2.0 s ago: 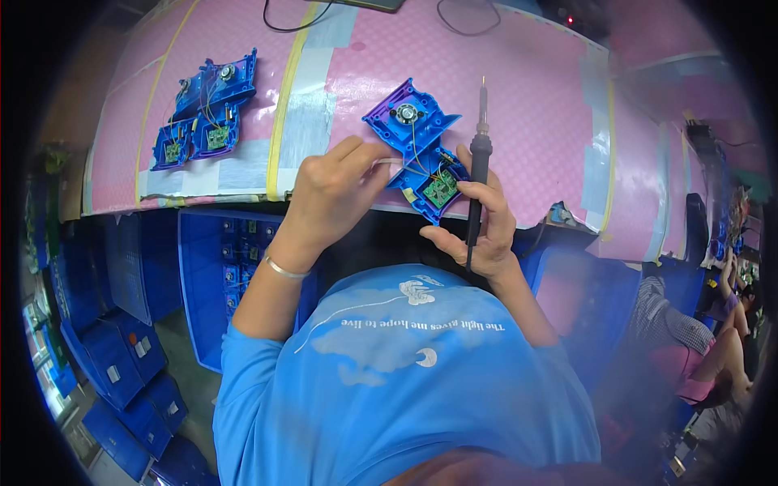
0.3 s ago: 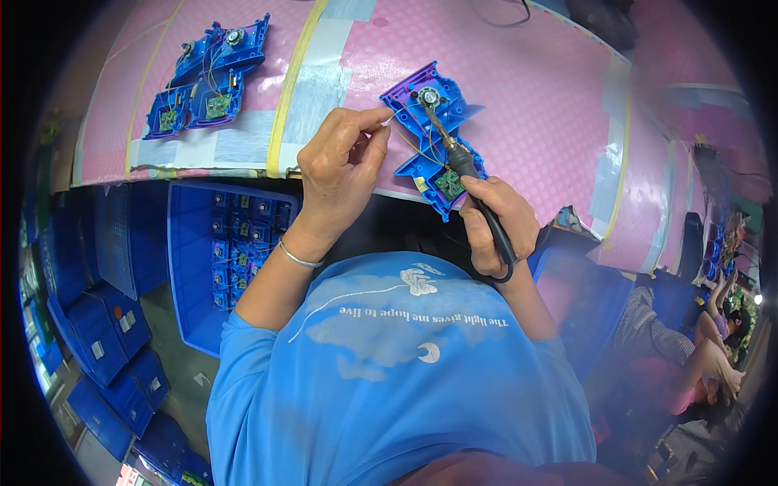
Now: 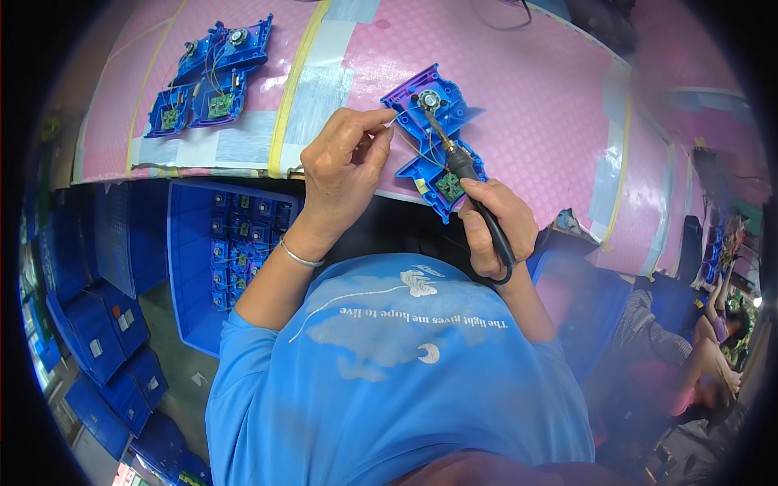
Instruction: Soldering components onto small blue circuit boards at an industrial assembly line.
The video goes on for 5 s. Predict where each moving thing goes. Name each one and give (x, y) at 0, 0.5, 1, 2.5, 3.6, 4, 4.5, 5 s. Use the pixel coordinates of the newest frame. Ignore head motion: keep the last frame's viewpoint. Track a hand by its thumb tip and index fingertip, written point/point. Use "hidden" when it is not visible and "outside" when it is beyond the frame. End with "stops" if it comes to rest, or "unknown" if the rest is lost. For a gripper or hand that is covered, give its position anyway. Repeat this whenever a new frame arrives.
black soldering iron: (462, 166) (470, 163) (458, 155) (463, 155) (461, 154) (455, 152) (460, 154) (465, 156)
thin solder wire: (397, 115) (389, 115) hidden (377, 113) (391, 156) (392, 155) (391, 155) (385, 157)
right hand: (470, 214)/(470, 179) (485, 214)/(484, 177) (477, 197)/(469, 163) (483, 198)/(475, 163) (481, 196)/(474, 160) (478, 192)/(469, 158) unknown

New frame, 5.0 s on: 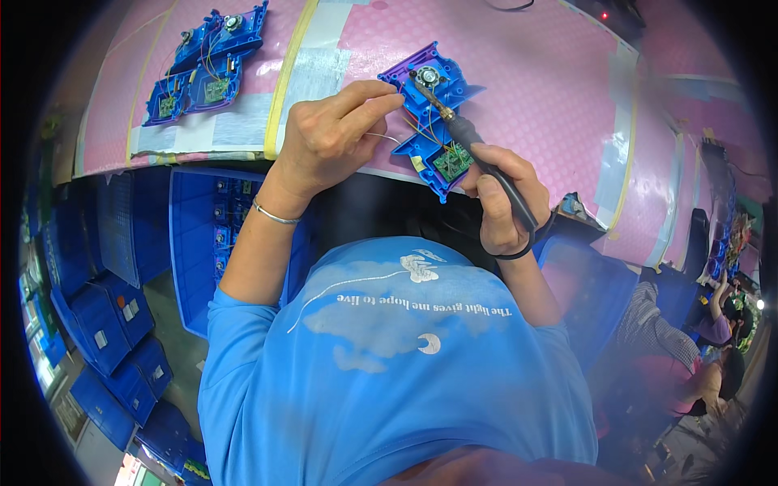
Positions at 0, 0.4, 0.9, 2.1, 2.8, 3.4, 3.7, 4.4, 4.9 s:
black soldering iron: (464, 134) (473, 138) (474, 138) (479, 139) (521, 145) (501, 164) (476, 149) (298, 41) (293, 47)
blue casing half with speaker: (427, 81) (427, 81) (427, 81) (427, 81) (424, 78) (252, 31) (244, 33) stops
blue casing half with circuit board: (445, 159) (445, 159) (445, 159) (445, 159) (446, 155) (235, 85) (227, 86) stops
blue casing half with speaker: hidden hidden hidden hidden hidden hidden hidden (562, 346) (538, 329)
thin solder wire: (383, 136) (394, 148) (409, 140) hidden hidden hidden hidden hidden hidden
left hand: (382, 113)/(397, 101) (384, 133)/(400, 117) (409, 115)/(420, 99) unknown
right hand: (485, 180)/(479, 140) (496, 187)/(490, 147) (496, 185)/(490, 146) (502, 190)/(497, 150) (533, 194)/(535, 160) (515, 210)/(514, 176) (438, 182)/(462, 152) (585, 282)/(602, 282) (549, 324)/(554, 342)

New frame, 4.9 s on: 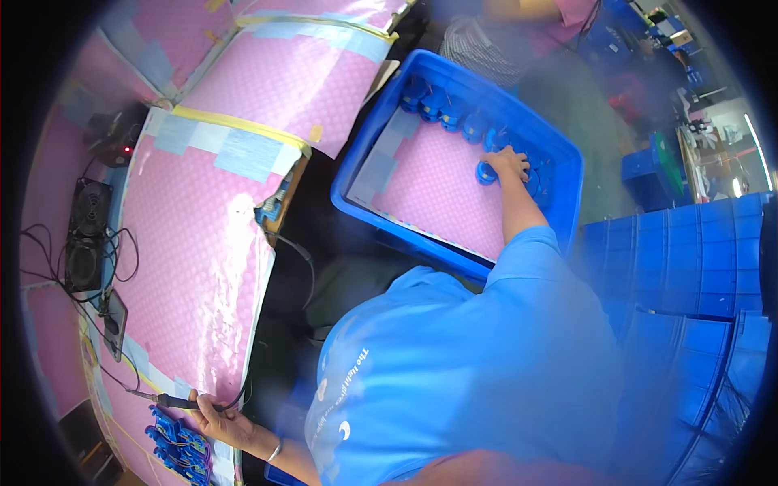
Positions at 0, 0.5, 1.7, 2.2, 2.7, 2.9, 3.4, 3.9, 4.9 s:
black soldering iron: (176, 402) (178, 400) (185, 373) (179, 380) (196, 392) (194, 396) (205, 418) (189, 336) (189, 356)
blue casing half with speaker: (486, 173) (474, 183) (172, 318) (178, 333) (137, 331) (147, 318) (168, 325) stops
blue casing half with circuit board: hidden hidden (188, 322) (195, 343) (200, 351) (201, 356) (196, 376) stops
blue casing half with speaker: hidden hidden (184, 268) (172, 284) (172, 284) (172, 284) (172, 284) (204, 300) (169, 254)
blue casing half with circuit board: hidden hidden (197, 277) (193, 285) (189, 293) (187, 296) (187, 296) (222, 314) (206, 310)
left hand: (194, 396)/(188, 390) (201, 393)/(192, 386) (216, 343)/(198, 346) (206, 346)/(203, 361) (224, 360)/(224, 380) (224, 363)/(225, 382) (227, 377)/(232, 397) (229, 320)/(223, 333) (230, 323)/(227, 346)
right hand: (482, 158)/(508, 151) (466, 170)/(489, 162) (159, 295)/(175, 246) (194, 333)/(158, 334) (156, 347)/(138, 321) (138, 321)/(153, 310) (173, 271)/(142, 274) (237, 291)/(191, 279) (158, 209)/(142, 193)

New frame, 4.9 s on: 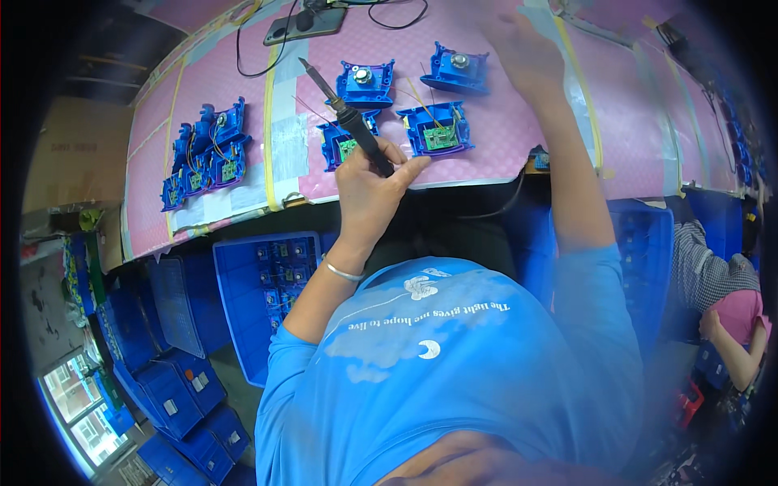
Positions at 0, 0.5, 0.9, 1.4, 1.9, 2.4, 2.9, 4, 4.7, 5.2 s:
black soldering iron: (354, 124) (406, 122) (455, 80) (386, 130) (412, 109) (399, 114) (359, 100) (380, 154) (386, 145) (365, 153)
blue casing half with speaker: (365, 83) (365, 83) (365, 83) (365, 83) (355, 94) (341, 129) stops
blue casing half with circuit board: (346, 142) (346, 142) (346, 142) (366, 164) (384, 145) (381, 159) (358, 171) stops
blue casing half with circuit board: (436, 131) (442, 125) (440, 118) (458, 114) stops
left hand: (418, 158)/(393, 164) (396, 188)/(384, 170) (326, 128)/(325, 102) (350, 153)/(349, 145) (359, 115)/(356, 112) (297, 181)/(308, 150) (346, 182)/(348, 178) (321, 162)/(315, 167) stops
right hand: (485, 40)/(494, 18) (398, 177)/(391, 159) (432, 132)/(437, 109) (371, 206)/(373, 159) (390, 181)/(402, 138) (385, 189)/(394, 147) (361, 164)/(367, 141) (405, 182)/(393, 155) (417, 175)/(407, 148) (393, 177)/(378, 157)

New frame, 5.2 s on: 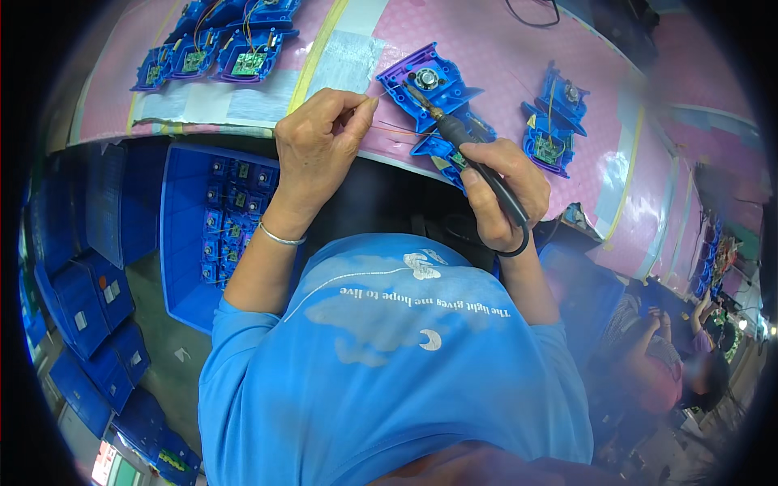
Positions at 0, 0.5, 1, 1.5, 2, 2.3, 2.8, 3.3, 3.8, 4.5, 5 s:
black soldering iron: (455, 132) (454, 132) (456, 131) (467, 133) (461, 132) (455, 131) (452, 132) (459, 135) (467, 135) (477, 142) (457, 132)
thin solder wire: (382, 95) (389, 92) (384, 170) (393, 143) (400, 119) (400, 119) (397, 123) (398, 124) (398, 120) stops
left hand: (373, 103)/(361, 107) (380, 101)/(368, 103) (373, 134)/(391, 122) (385, 118)/(400, 104) (391, 109)/(399, 95) (388, 110)/(396, 98) (385, 111)/(393, 102) (381, 111)/(395, 99) (387, 111)/(394, 98) (382, 109)/(386, 101) (389, 106)/(391, 99)
right hand: (471, 174)/(470, 147) (470, 174)/(468, 147) (473, 173)/(471, 147) (486, 179)/(486, 150) (477, 171)/(476, 144) (472, 172)/(472, 147) (470, 172)/(468, 143) (477, 179)/(478, 152) (484, 181)/(486, 153) (494, 189)/(499, 162) (471, 168)/(471, 144)

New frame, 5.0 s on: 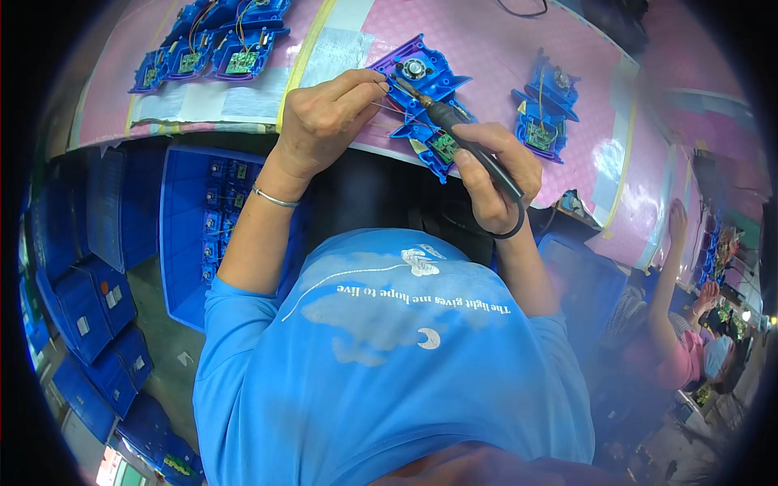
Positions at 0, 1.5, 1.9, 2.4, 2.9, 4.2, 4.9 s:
black soldering iron: (446, 119) (455, 121) (457, 120) (463, 123) (483, 122) (461, 121) (471, 119)
left hand: (379, 99)/(380, 91) (373, 96)/(373, 94) (372, 97)/(373, 94) (367, 94)/(373, 86) (393, 115)/(414, 93) (392, 113)/(406, 90) (392, 115)/(405, 89)
right hand: (461, 155)/(460, 130) (475, 165)/(475, 137) (476, 165)/(477, 136) (481, 168)/(483, 140) (501, 166)/(505, 137) (481, 158)/(477, 137) (489, 163)/(490, 140)

